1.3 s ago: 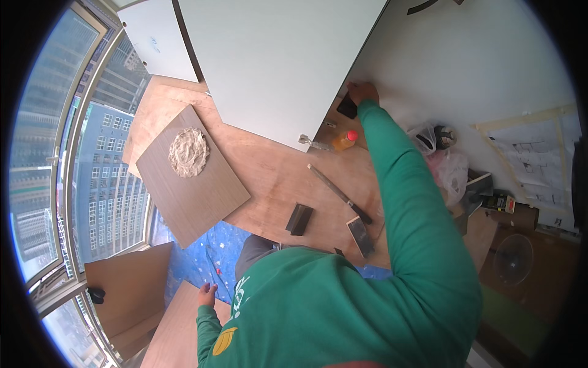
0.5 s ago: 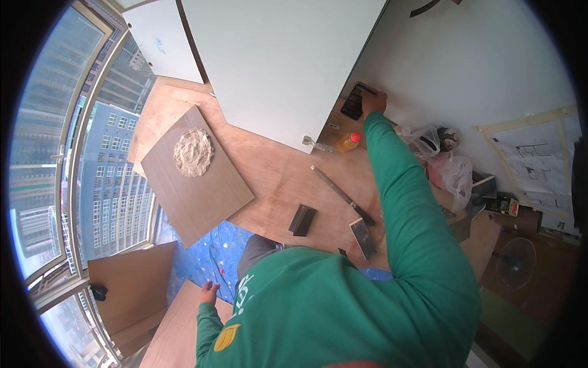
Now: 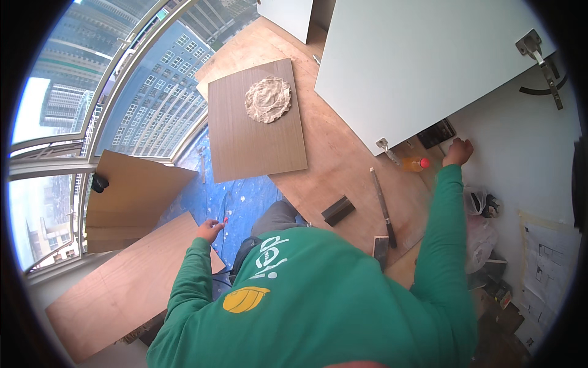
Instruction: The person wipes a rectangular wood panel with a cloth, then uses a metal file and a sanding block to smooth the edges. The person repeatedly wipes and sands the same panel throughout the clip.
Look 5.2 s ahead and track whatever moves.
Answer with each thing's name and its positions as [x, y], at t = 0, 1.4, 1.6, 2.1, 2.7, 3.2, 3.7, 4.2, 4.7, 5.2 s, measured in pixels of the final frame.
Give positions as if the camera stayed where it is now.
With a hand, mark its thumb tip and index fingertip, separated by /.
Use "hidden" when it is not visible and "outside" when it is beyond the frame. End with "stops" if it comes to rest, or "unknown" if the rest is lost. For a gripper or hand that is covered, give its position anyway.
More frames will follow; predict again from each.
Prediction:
brown wood-grain rectangular panel: [256, 122] [256, 122] [256, 122] [243, 133] [247, 131] [244, 135] stops
crumpled off-white cloth: [268, 99] [257, 102] [262, 125] [252, 96] [205, 116] [200, 140] [201, 143] [199, 130] [206, 176] [200, 145]
left hand: [221, 225]/[215, 224] [282, 95]/[279, 78] [295, 131]/[294, 109] [286, 97]/[283, 77] [226, 114]/[210, 102] [229, 146]/[208, 136] [216, 137]/[223, 142] [212, 119]/[217, 125] [219, 180]/[223, 180] [217, 140]/[222, 142]
right hand: [456, 136]/[463, 138] [304, 169]/[307, 166] [313, 174]/[320, 170] [280, 132]/[290, 122] stops

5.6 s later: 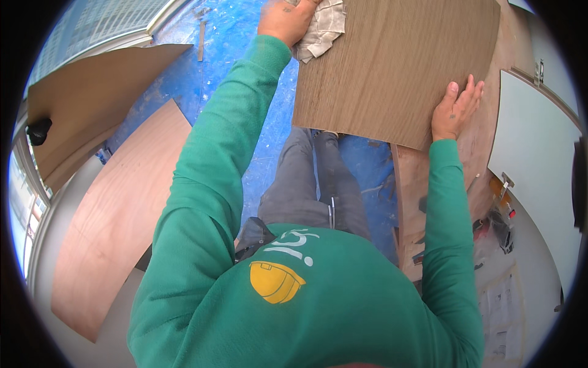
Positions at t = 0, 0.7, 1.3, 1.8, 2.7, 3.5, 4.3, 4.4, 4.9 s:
crumpled off-white cloth: [320, 26] [307, 101] [304, 97] [340, 17] outside outside outside outside [406, 56]
left hand: [322, 9]/[311, 14] [339, 125]/[314, 73] [324, 117]/[320, 77] [385, 25]/outside outside outside outside unknown
right hand: [451, 83]/[472, 75] [447, 82]/[469, 74] [447, 80]/[469, 73] [447, 87]/[468, 79] [431, 75]/[456, 69] unknown

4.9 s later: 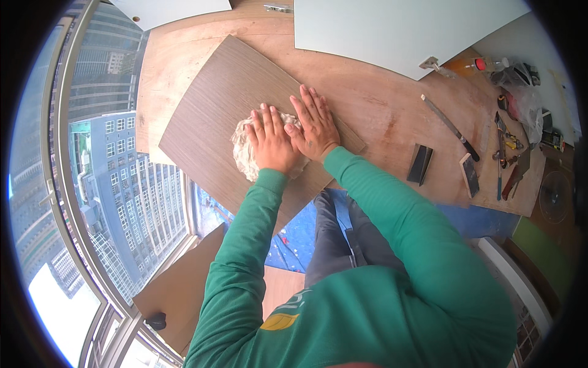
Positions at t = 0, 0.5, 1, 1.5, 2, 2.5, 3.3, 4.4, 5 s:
crumpled off-white cloth: [266, 147] [227, 74] [241, 72] [242, 70] [306, 140] [348, 155] [322, 126] [452, 161] [443, 142]
left hand: [294, 129]/[270, 109] [247, 48]/[226, 36] [267, 54]/[252, 36] [269, 51]/[251, 33] [332, 140]/[335, 112] [236, 96]/[219, 85] [232, 96]/[218, 83] [355, 154]/[356, 125] [353, 154]/[354, 125]
right hand: [286, 126]/[294, 95] [288, 130]/[296, 98] [290, 129]/[299, 98] [288, 128]/[297, 96] [338, 139]/[344, 115] [318, 160]/[324, 131] [290, 121]/[294, 96] [460, 146]/[467, 131] [445, 137]/[455, 126]

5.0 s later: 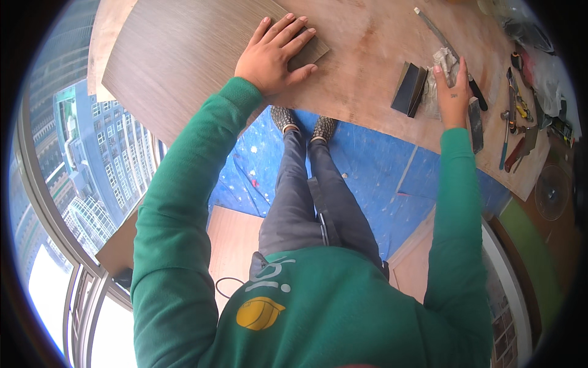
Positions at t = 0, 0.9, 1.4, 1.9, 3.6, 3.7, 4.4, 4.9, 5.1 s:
brown wood-grain rectangular panel: [200, 53] [216, 60] [206, 56] [190, 56] [181, 59] [183, 58] [181, 64] [179, 65] [175, 68]
crumpled off-white cloth: [443, 74] [235, 104] [254, 97] outside [149, 88] [145, 82] [130, 76] [126, 77] [123, 73]
left hand: [314, 65]/[315, 28] [170, 80]/[139, 78] [174, 79]/[143, 77] [166, 107]/[155, 110] [171, 116]/[188, 109] [173, 115]/[190, 108] [168, 114]/[187, 105] [173, 110]/[191, 114] [170, 110]/[188, 115]
right hand: [445, 66]/[460, 58] [215, 142]/[216, 118] [242, 132]/[226, 105] outside [157, 99]/[141, 102] [152, 91]/[135, 95] [130, 82]/[121, 71] [129, 87]/[125, 82] [125, 84]/[122, 79]

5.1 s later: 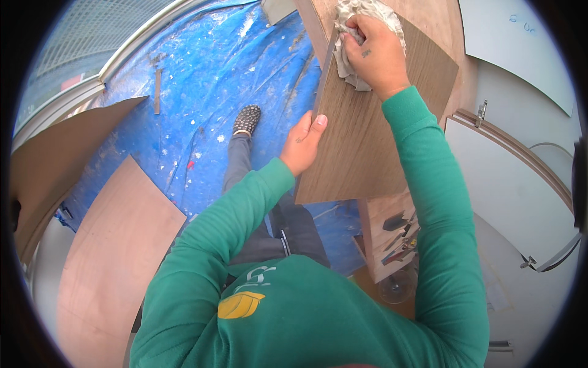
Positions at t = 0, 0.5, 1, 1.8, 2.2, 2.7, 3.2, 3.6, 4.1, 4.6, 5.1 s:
crumpled off-white cloth: [367, 39] [361, 47] [355, 67] [350, 76] [356, 47] [349, 74] [344, 90] [352, 54] [350, 73] [345, 90] [347, 62]
left hand: [323, 116]/[315, 129] [325, 116]/[318, 131] [325, 115]/[318, 127] [324, 115]/[314, 128] [323, 115]/[315, 128] [323, 116]/[314, 129] [322, 114]/[319, 124] [322, 114]/[318, 125] [326, 121]/[322, 122] [325, 137]/[325, 115] [326, 140]/[326, 119]
right hand: [345, 36]/[350, 28] [342, 42]/[345, 37] [348, 98]/[345, 88] [330, 70]/[335, 65] [336, 46]/[339, 39] [332, 62]/[334, 55] [327, 78]/[330, 71] [333, 47]/[337, 41] [329, 68]/[334, 61] [326, 85]/[328, 80] [328, 58]/[330, 50]

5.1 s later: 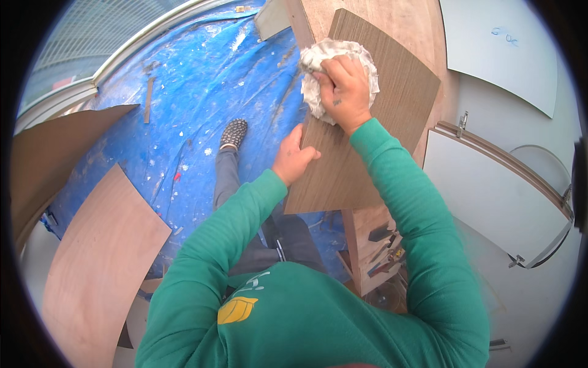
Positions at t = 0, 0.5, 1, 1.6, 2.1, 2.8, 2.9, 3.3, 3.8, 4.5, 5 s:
brown wood-grain rectangular panel: [360, 117] [360, 119] [362, 120] [362, 120] [362, 119] [361, 126] [361, 126] [361, 126] [361, 131] [362, 134] [359, 148]
crumpled off-white cloth: [339, 78] [347, 51] [352, 52] [338, 102] [339, 110] [386, 119] [388, 116] [387, 117] [324, 169] [323, 139] [307, 186]
left hand: [316, 152]/[316, 132] [315, 152]/[315, 130] [319, 152]/[316, 132] [317, 151]/[316, 132] [316, 149]/[315, 129] [321, 68]/[312, 54] [326, 60]/[317, 51] [266, 45]/[257, 57] [276, 162]/[292, 158] [265, 159]/[306, 165] [258, 157]/[302, 163]
right hand: [322, 74]/[325, 67] [330, 44]/[335, 39] [334, 49]/[338, 44] [326, 96]/[327, 88] [323, 105]/[326, 99] [381, 107]/[387, 104] [384, 101]/[391, 99] [382, 100]/[389, 97] [310, 162]/[313, 156] [305, 130]/[309, 127] [292, 183]/[293, 177]

